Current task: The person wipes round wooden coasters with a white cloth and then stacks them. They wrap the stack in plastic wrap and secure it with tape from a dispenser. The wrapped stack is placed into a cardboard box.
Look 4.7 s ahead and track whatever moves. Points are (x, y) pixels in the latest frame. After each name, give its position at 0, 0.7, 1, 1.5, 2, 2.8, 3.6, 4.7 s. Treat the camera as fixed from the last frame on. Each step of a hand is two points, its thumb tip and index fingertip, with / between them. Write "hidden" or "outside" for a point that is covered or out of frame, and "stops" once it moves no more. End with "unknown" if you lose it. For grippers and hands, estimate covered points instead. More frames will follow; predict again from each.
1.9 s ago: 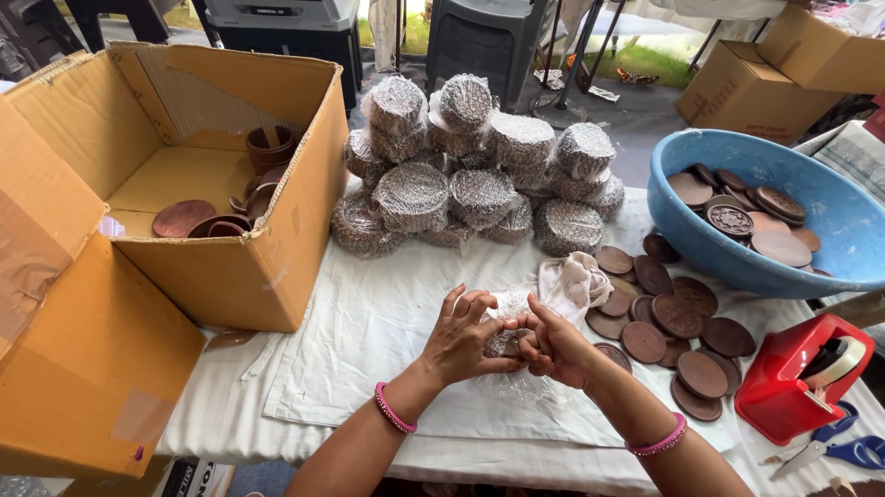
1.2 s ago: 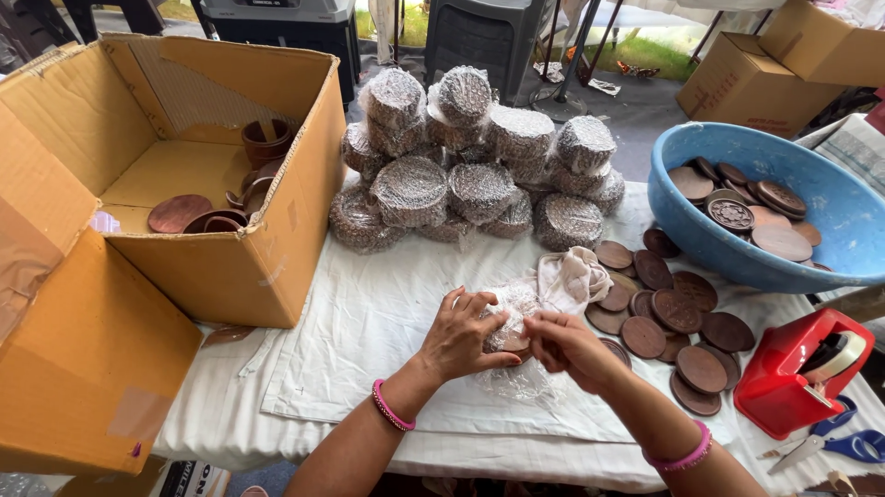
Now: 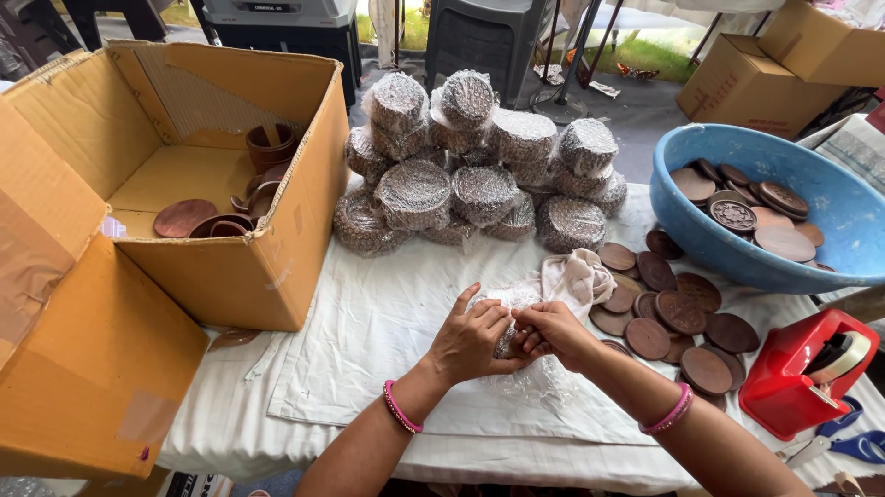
left hand: (527, 365)/(508, 317) (525, 361)/(515, 314) (523, 364)/(516, 306) (526, 366)/(513, 305) (527, 363)/(515, 322) (523, 367)/(515, 322) (523, 362)/(517, 332) (518, 371)/(511, 346)
right hand: (516, 310)/(518, 326) (527, 344)/(533, 322) (536, 333)/(537, 311) (526, 324)/(528, 334) (534, 345)/(523, 353) (520, 343)/(522, 336) (544, 409)/(530, 380) (543, 373)/(510, 330)

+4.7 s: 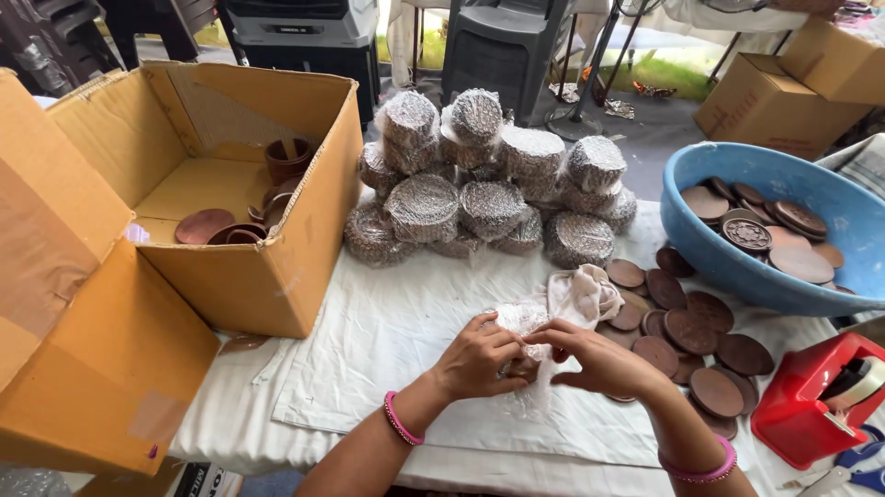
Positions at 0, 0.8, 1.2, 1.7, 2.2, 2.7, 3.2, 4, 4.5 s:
stack of wooden coasters in bubble wrap: (520, 352) (505, 346) (506, 329) (505, 342) (506, 345) (507, 337) (502, 336) (502, 345) (497, 345)
left hand: (525, 384)/(518, 359) (509, 340)/(495, 336) (529, 355)/(506, 329) (518, 337)/(498, 324) (505, 333)/(469, 283) (493, 333)/(459, 263) (481, 303)/(455, 279) (481, 299)/(478, 297) (469, 294)/(468, 290)
right hand: (549, 386)/(516, 341) (511, 351)/(527, 333) (516, 334)/(522, 322) (509, 338)/(515, 325) (502, 332)/(505, 291) (518, 316)/(539, 317) (526, 311)/(537, 312) (523, 289)/(528, 314) (509, 310)/(511, 304)

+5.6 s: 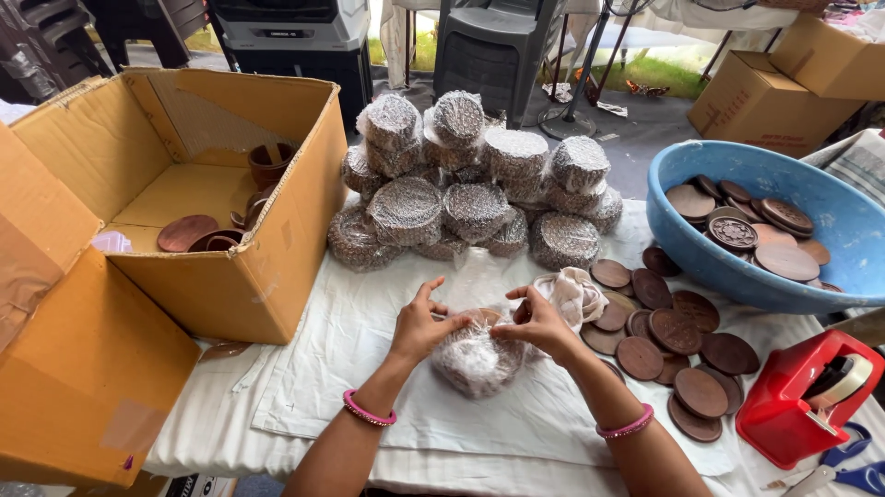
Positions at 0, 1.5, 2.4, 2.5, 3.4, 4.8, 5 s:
stack of wooden coasters in bubble wrap: (477, 355) (483, 343) (487, 352) (486, 352) (487, 344) (497, 347) (496, 345)
left hand: (470, 322)/(441, 282) (512, 370)/(516, 343) (502, 391)/(496, 340) (502, 389)/(490, 346) (509, 383)/(488, 331) (495, 392)/(496, 361) (495, 389)/(495, 362)
right hand: (493, 333)/(509, 294) (494, 324)/(451, 251) (495, 337)/(493, 328) (496, 343)/(492, 332) (508, 364)/(494, 347) (828, 394)/(825, 398) (827, 387)/(819, 391)

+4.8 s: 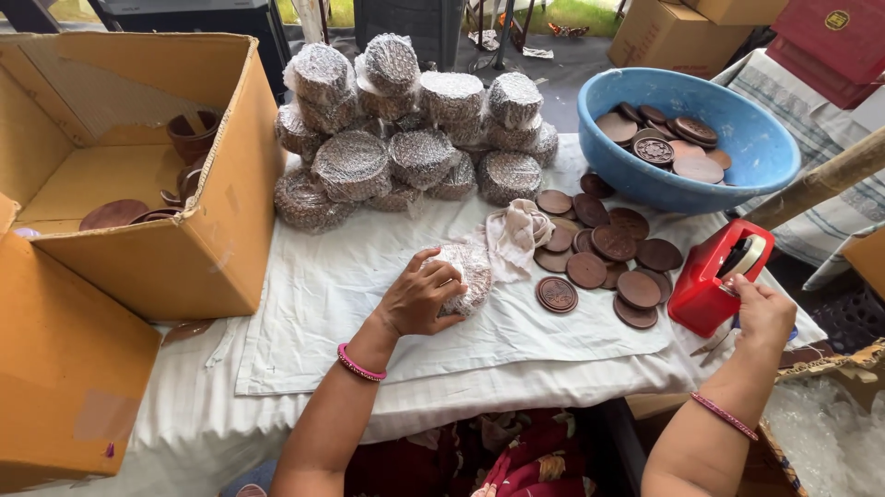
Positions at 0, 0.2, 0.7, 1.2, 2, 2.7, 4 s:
strip of clear tape: hidden hidden (728, 290) (688, 306) (468, 294) (462, 292) hidden
right hand: (737, 276)/(735, 280) (736, 269)/(730, 274) (730, 291)/(720, 299) (691, 306)/(687, 313) (469, 294)/(481, 260) (462, 290)/(482, 283) (489, 317)/(497, 302)

